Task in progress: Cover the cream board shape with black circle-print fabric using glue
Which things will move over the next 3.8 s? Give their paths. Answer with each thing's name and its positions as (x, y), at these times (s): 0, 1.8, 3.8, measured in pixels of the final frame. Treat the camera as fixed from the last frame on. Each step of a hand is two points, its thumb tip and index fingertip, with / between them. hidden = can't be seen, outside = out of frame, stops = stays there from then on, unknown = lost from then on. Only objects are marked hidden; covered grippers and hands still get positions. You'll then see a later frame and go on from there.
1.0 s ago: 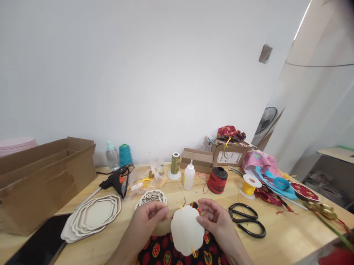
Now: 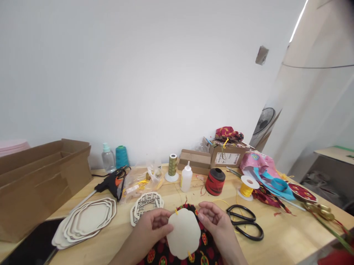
cream scalloped board shape: (183, 233) (179, 207) (179, 207)
large black circle-print fabric: (163, 255) (193, 241) (210, 242)
small black circle-print fabric piece: hidden (175, 229) (174, 238)
left hand: (175, 224)/(174, 219) (176, 221)/(176, 215) (178, 233)/(185, 232)
right hand: (197, 214)/(199, 206) (193, 225)/(191, 218) (226, 200)/(225, 210)

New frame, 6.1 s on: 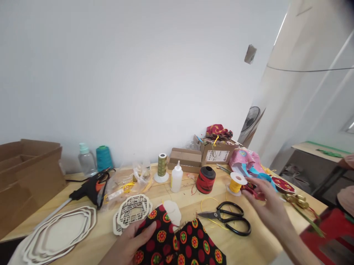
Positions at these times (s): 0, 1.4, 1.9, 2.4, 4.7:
large black circle-print fabric: (200, 247) hidden (194, 251) (200, 257) hidden
left hand: (166, 224)/(159, 216) (160, 223)/(165, 216) (160, 223)/(161, 212) (161, 223)/(165, 214) (161, 218)/(160, 207)

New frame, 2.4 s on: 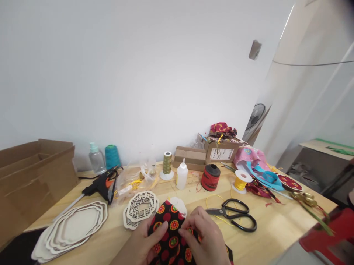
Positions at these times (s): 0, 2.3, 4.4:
large black circle-print fabric: (207, 250) hidden (195, 238)
small black circle-print fabric piece: (169, 230) (169, 223) (164, 221)
left hand: (170, 217)/(173, 209) (170, 212)/(168, 203) (162, 208)/(167, 205)

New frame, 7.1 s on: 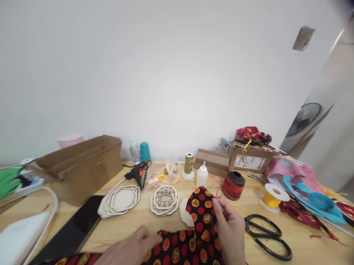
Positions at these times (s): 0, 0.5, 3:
large black circle-print fabric: (171, 249) outside (98, 143)
small black circle-print fabric piece: (203, 215) (240, 215) (196, 236)
left hand: outside/(163, 240) (91, 232)/(85, 233) (197, 233)/(202, 231)
right hand: (213, 202)/(210, 202) (253, 211)/(251, 208) (209, 225)/(206, 222)

